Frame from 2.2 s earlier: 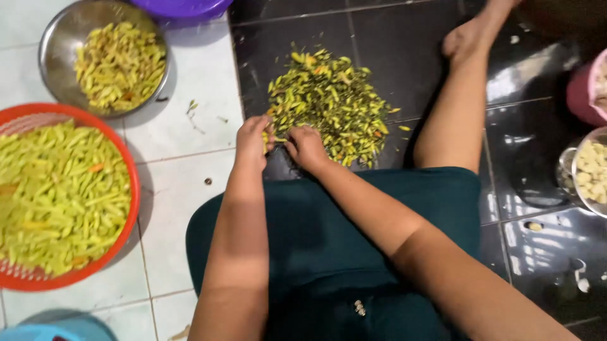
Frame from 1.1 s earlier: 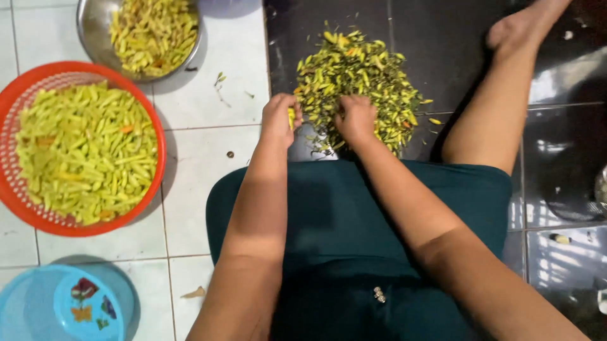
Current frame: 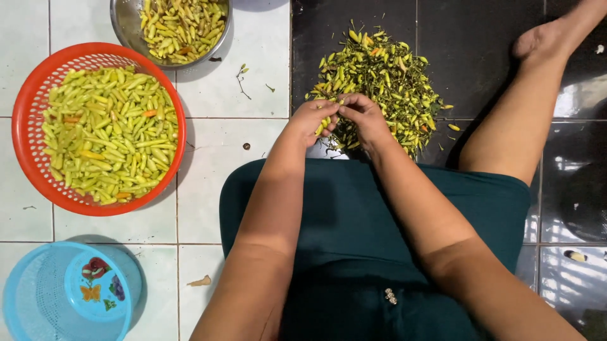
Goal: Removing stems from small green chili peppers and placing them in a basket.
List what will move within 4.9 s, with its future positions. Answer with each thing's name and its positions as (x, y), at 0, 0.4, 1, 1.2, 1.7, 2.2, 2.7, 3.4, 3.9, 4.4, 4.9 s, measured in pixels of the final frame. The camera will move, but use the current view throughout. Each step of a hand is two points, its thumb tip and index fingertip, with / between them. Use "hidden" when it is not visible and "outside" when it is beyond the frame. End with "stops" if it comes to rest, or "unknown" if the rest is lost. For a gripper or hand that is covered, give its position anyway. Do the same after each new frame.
handful of green chili peppers: (322, 125) (322, 124) (259, 83) (189, 66) hidden hidden hidden hidden hidden hidden hidden
handful of green chili peppers: hidden hidden hidden hidden hidden hidden hidden (334, 118) (333, 124) (332, 129) (331, 134)
left hand: (340, 104)/(338, 106) (338, 104)/(337, 110) (256, 59)/(258, 56) (174, 36)/(181, 34) (53, 105)/(47, 95) (323, 102)/(316, 97) (327, 116)/(326, 112) (334, 116)/(335, 111) (337, 118)/(335, 117) (332, 134)/(329, 140) (336, 129)/(336, 129)
right hand: (337, 108)/(343, 104) (346, 101)/(348, 104) (356, 107)/(358, 111) (353, 109)/(355, 112) (340, 116)/(339, 110) (340, 117)/(342, 110) (343, 122)/(343, 115) (342, 121)/(346, 120) (347, 119)/(353, 122) (354, 139)/(356, 133) (353, 127)/(358, 120)

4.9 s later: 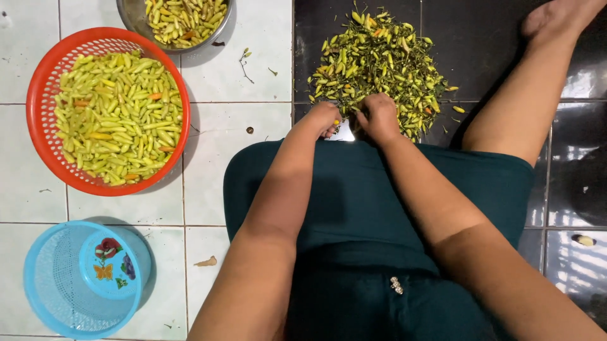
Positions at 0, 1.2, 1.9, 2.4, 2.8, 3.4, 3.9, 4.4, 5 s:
handful of green chili peppers: (336, 123) (337, 104) (349, 110) (349, 109) (343, 100) (348, 114) (344, 112) (340, 109) (330, 102)
left hand: (340, 117)/(341, 118) (337, 103)/(338, 100) (352, 106)/(350, 104) (349, 103)/(349, 102) (346, 100)/(346, 96) (355, 108)/(352, 109) (356, 105)/(353, 107) (347, 95)/(346, 95) (336, 90)/(333, 91)
right hand: (357, 114)/(362, 108) (365, 122)/(364, 118) (359, 110)/(361, 104) (360, 107)/(365, 102) (365, 110)/(369, 102) (368, 103)/(369, 103) (363, 97)/(366, 103) (358, 115)/(363, 105) (357, 112)/(358, 107)

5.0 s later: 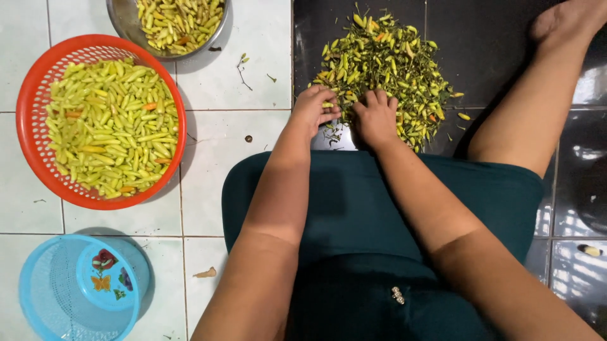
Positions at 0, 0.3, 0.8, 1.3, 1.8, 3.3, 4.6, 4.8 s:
handful of green chili peppers: (328, 104) (322, 100) (328, 100) (320, 93) (311, 91) (318, 98) hidden hidden
left hand: (334, 92)/(332, 93) (336, 96)/(334, 98) (343, 102)/(342, 101) (331, 92)/(333, 92) (307, 81)/(309, 76) (316, 92)/(313, 90) (186, 124)/(186, 94) (361, 171)/(358, 139)
right hand: (356, 114)/(357, 109) (360, 108)/(363, 104) (351, 104)/(354, 102) (351, 87)/(355, 93) (335, 93)/(335, 90) (341, 91)/(343, 104) (545, 151)/(565, 145) (574, 180)/(572, 172)

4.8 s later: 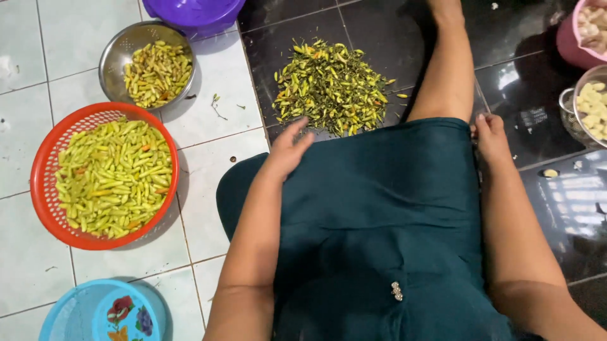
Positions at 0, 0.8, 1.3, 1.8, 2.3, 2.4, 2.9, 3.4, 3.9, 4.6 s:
peeled garlic clove: (550, 173) (550, 173) (550, 173) (550, 173) (550, 173) (550, 173) (524, 171) hidden hidden hidden
left hand: (311, 137)/(306, 120) (338, 147)/(329, 132) (335, 144)/(328, 128) (339, 147)/(331, 130) (328, 162)/(334, 152) (329, 160)/(335, 151) (345, 167)/(338, 153) (348, 156)/(341, 143) (312, 152)/(308, 149) (339, 178)/(336, 159)
right hand: (480, 116)/(480, 115) (482, 106)/(467, 95) (471, 99)/(458, 81) (467, 116)/(483, 101) (461, 114)/(474, 100) (486, 114)/(490, 108) (513, 180)/(526, 166) (592, 116)/(604, 110) (521, 185)/(519, 187) outside

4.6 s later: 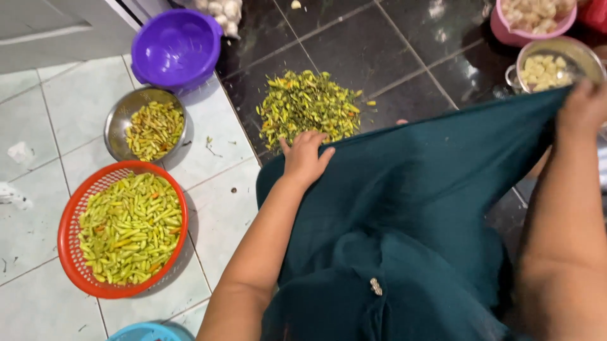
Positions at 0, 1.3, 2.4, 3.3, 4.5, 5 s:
small yellow-green chili pepper: (371, 103) (359, 54) (314, 44) hidden hidden hidden
left hand: (331, 151)/(325, 137) (314, 107)/(311, 113) (318, 106)/(320, 110) (304, 94)/(307, 96) (273, 93)/(277, 90) (266, 95)/(273, 93)
right hand: (586, 80)/(594, 64) (388, 103)/(391, 99) (323, 92)/(327, 93) (334, 93)/(335, 91) (325, 122)/(319, 123) (331, 103)/(337, 101)

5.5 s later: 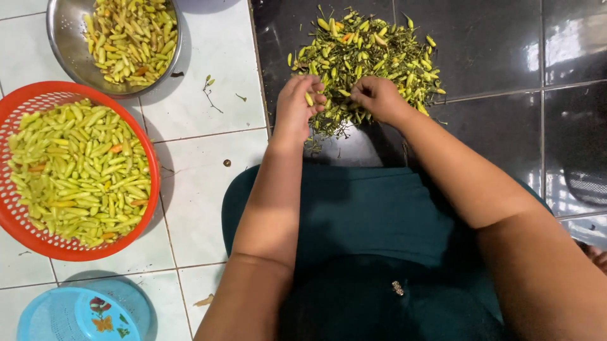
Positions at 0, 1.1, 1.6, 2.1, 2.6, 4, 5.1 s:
handful of green chili peppers: (309, 99) (331, 97) hidden hidden hidden (325, 100) (323, 99)
left hand: (309, 79)/(316, 78) (330, 93)/(333, 91) (340, 96)/(340, 100) (333, 93)/(333, 102) (338, 93)/(337, 97) (325, 84)/(327, 86) (327, 84)/(329, 85)
right hand: (353, 98)/(356, 98) (364, 83)/(363, 95) (348, 94)/(354, 99) (364, 103)/(364, 94) (362, 102)/(366, 97) (363, 111)/(364, 108) (355, 103)/(350, 94)

